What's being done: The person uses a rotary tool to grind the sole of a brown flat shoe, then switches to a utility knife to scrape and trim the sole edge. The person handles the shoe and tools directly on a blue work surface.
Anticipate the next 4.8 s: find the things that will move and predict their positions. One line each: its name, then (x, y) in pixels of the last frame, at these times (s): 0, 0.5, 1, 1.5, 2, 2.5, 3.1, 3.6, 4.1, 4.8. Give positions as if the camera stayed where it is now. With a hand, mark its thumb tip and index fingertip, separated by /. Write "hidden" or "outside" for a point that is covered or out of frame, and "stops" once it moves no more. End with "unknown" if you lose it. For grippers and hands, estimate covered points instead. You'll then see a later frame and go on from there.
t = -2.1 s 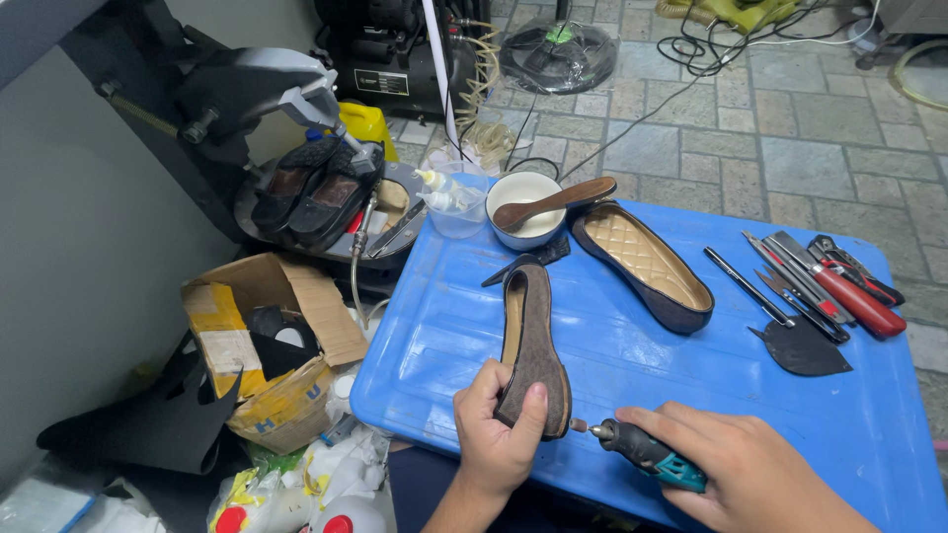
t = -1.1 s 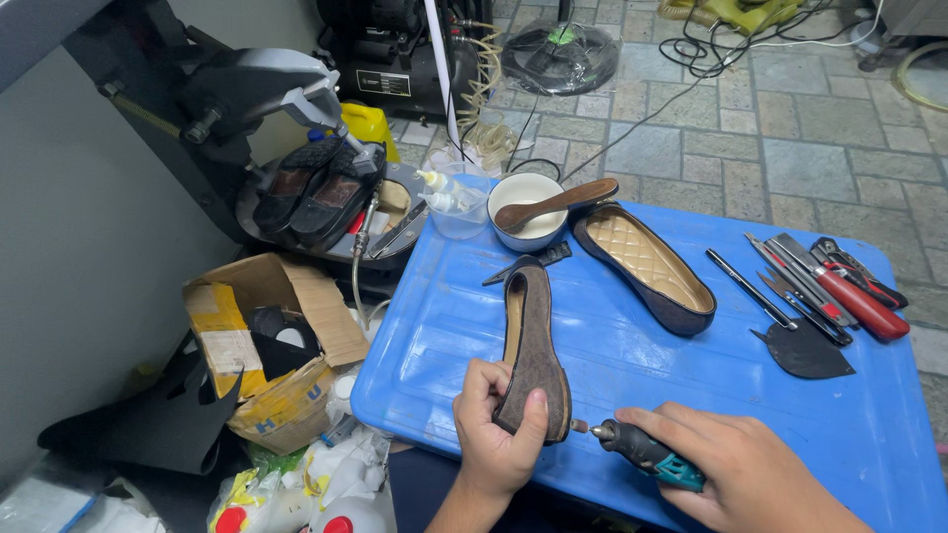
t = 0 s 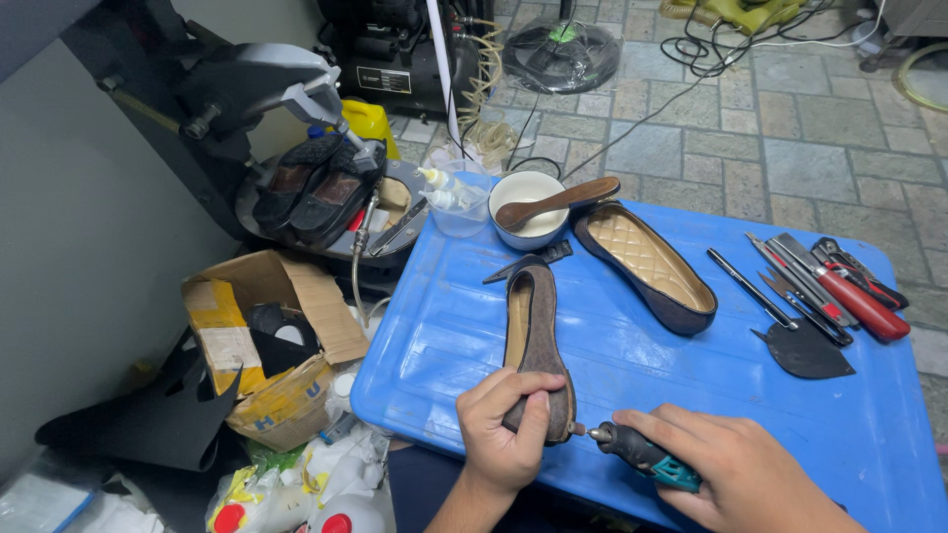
right hand: (667, 494)/(618, 413) (666, 497)/(617, 418) (666, 500)/(617, 416) (667, 502)/(618, 420) (665, 499)/(618, 421) (665, 505)/(617, 423) (679, 503)/(629, 418) (681, 509)/(631, 420) stops

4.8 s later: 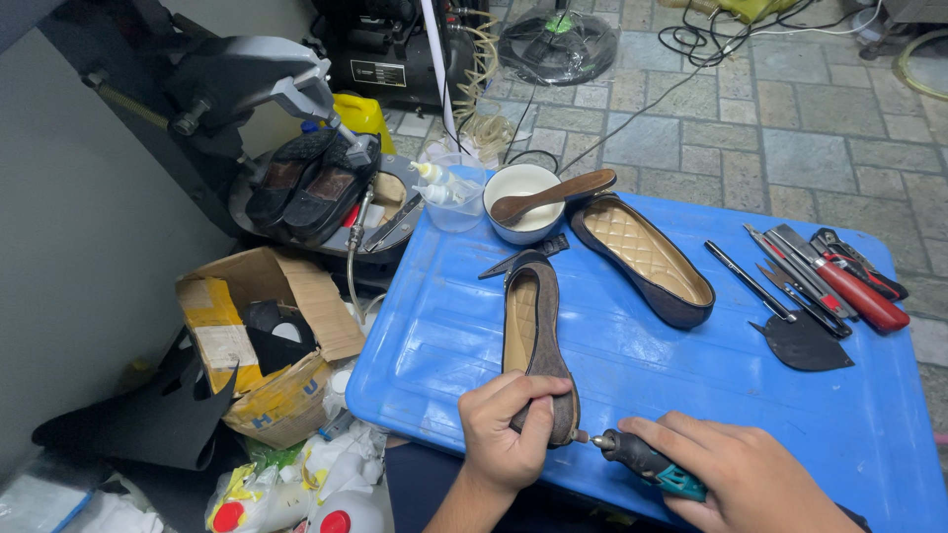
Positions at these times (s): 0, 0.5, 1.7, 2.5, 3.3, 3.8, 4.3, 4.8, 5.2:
brown flat shoe with quilted insole: (536, 348) (536, 348) (528, 342) (531, 345) (530, 342) (518, 332) stops
teal Makita rotary tool: (674, 475) (671, 479) (702, 457) (675, 475) (676, 478) (669, 479) (663, 465) stops
left hand: (544, 394)/(563, 383) (544, 395)/(562, 383) (524, 388)/(540, 377) (530, 392)/(549, 380) (553, 417)/(542, 411) (543, 423)/(533, 379) (545, 422)/(549, 369) stops
right hand: (675, 506)/(628, 421) (675, 511)/(628, 426) (680, 475)/(655, 400) (671, 502)/(623, 420) (676, 504)/(628, 425) (680, 510)/(621, 429) (668, 496)/(611, 419) (667, 493)/(607, 418) (666, 491)/(601, 415)

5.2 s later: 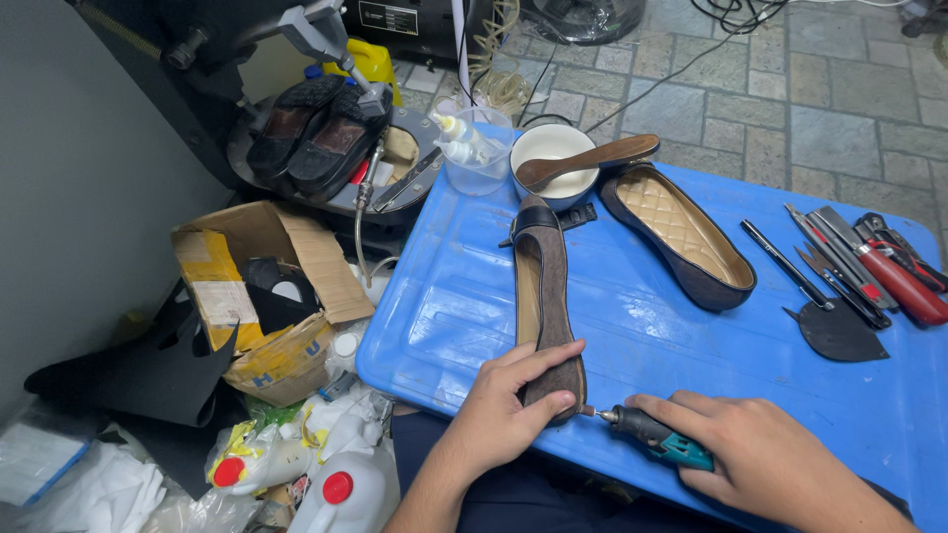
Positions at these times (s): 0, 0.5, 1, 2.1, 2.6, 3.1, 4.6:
brown flat shoe with quilted insole: (547, 303) (546, 305) (535, 306) (555, 324) (555, 324) (626, 379) (709, 403)
teal Makita rotary tool: (683, 447) (681, 447) (754, 408) (710, 426) (395, 329) (456, 308) (532, 278)
black and red folding utility knife: (902, 252) (902, 252) (902, 252) (902, 252) (902, 252) (902, 252) (926, 255)
left hand: (572, 402)/(583, 344) (571, 403)/(579, 345) (577, 404)/(577, 353) outside/(692, 417) (401, 396)/(374, 314) (452, 360)/(446, 275) (630, 412)/(640, 336)
right hand: (690, 478)/(625, 397) (687, 481)/(621, 396) (718, 441)/(711, 350) (762, 427)/(754, 341) (630, 355)/(596, 313) (653, 448)/(636, 422) outside

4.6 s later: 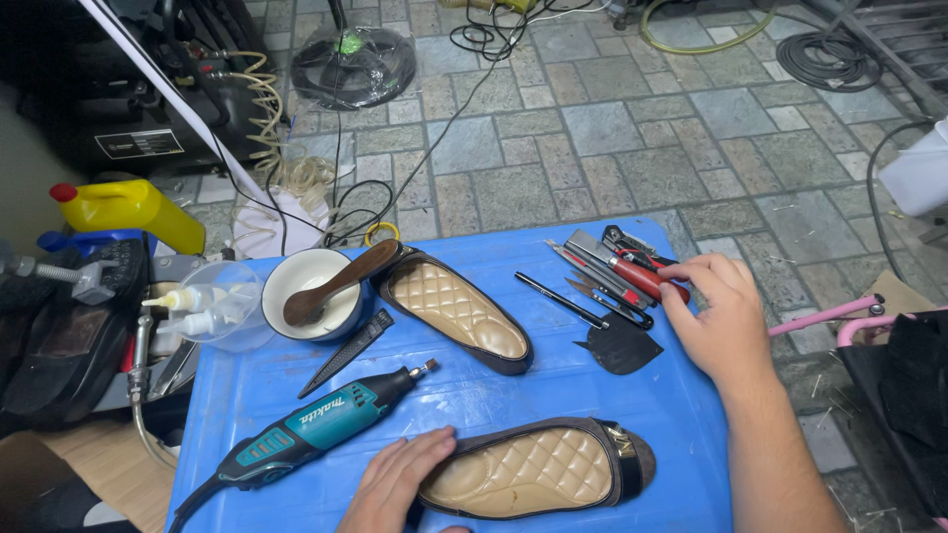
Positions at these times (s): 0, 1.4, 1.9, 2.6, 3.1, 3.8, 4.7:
brown flat shoe with quilted insole: (533, 468) (519, 479) (494, 483) (494, 483) (494, 483) (494, 483) (492, 504)
black and red folding utility knife: (646, 255) (651, 301) (543, 440) (529, 474) outside outside (611, 472)
left hand: (461, 521)/(441, 442) (457, 485)/(438, 456) (515, 471)/(509, 451) (491, 498)/(494, 478) outside outside (407, 515)/(389, 483)
right hand: (667, 290)/(666, 273) (642, 327)/(642, 282) (547, 467)/(533, 419) (528, 497)/(516, 452) (555, 478)/(521, 453) outside/(491, 525) (583, 507)/(578, 454)

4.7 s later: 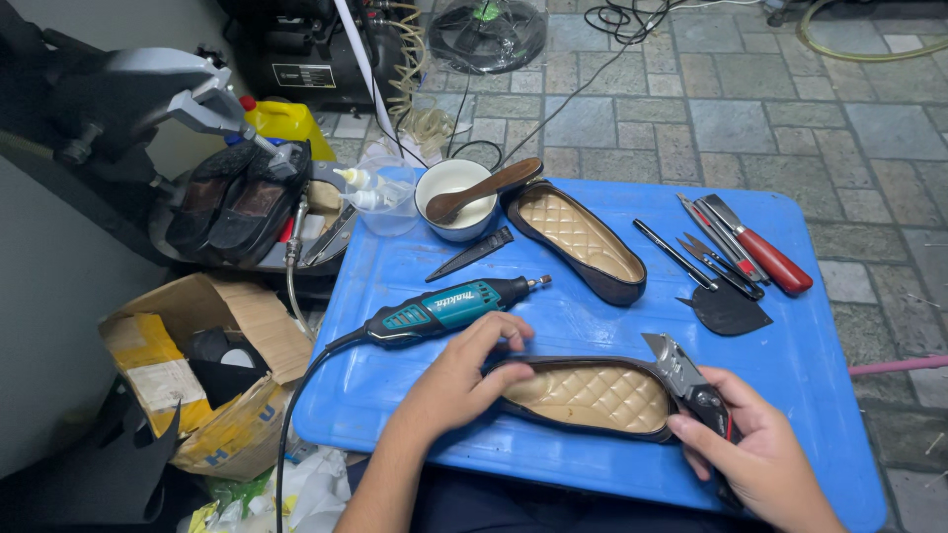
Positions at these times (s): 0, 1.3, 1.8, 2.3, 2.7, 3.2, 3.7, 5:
brown flat shoe with quilted insole: (592, 397) (523, 394) (551, 404) (598, 342) (546, 329) (530, 343) (520, 346) (562, 350)
black and red folding utility knife: (705, 407) (677, 450) (684, 464) (653, 460) (658, 436) (627, 449) (621, 448) (636, 433)
left hand: (527, 376)/(513, 349) (599, 438)/(566, 422) (634, 508)/(606, 448) (606, 454)/(607, 443) (587, 410)/(585, 389) (580, 408)/(565, 374) (576, 412)/(543, 385) (614, 447)/(575, 384)
right hand: (675, 426)/(675, 383) (638, 435)/(633, 414) (644, 481)/(649, 443) (605, 468)/(628, 411) (640, 436)/(622, 390) (615, 465)/(609, 396) (612, 467)/(612, 404) (631, 441)/(626, 383)

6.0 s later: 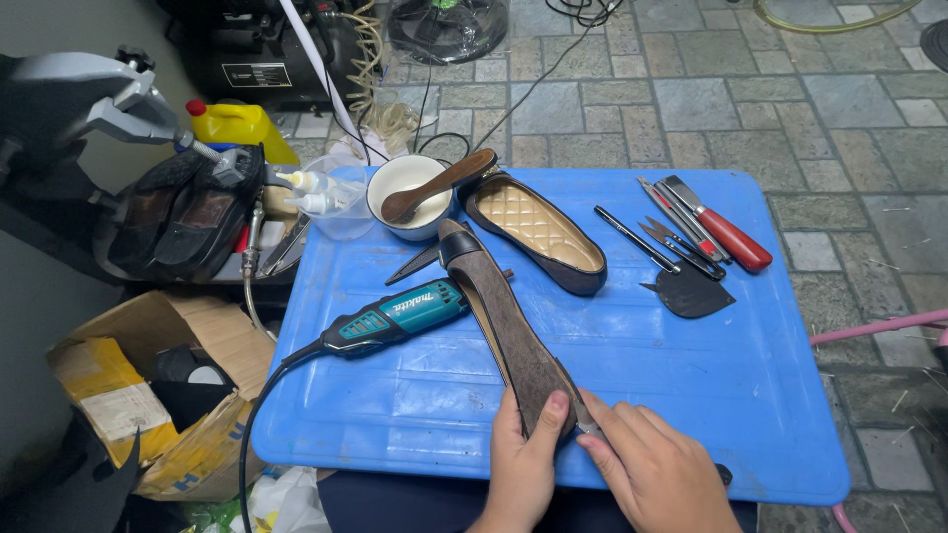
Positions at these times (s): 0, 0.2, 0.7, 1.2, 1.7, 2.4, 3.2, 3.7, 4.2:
black and red folding utility knife: (595, 432) (591, 431) (590, 428) (590, 425) (587, 421) (585, 416) (615, 427) (606, 431) (604, 429)
right hand: (585, 446)/(591, 393) (581, 446)/(588, 394) (575, 436)/(585, 393) (577, 436)/(583, 393) (575, 432)/(581, 388) (572, 426)/(578, 383) (592, 439)/(598, 377) stops

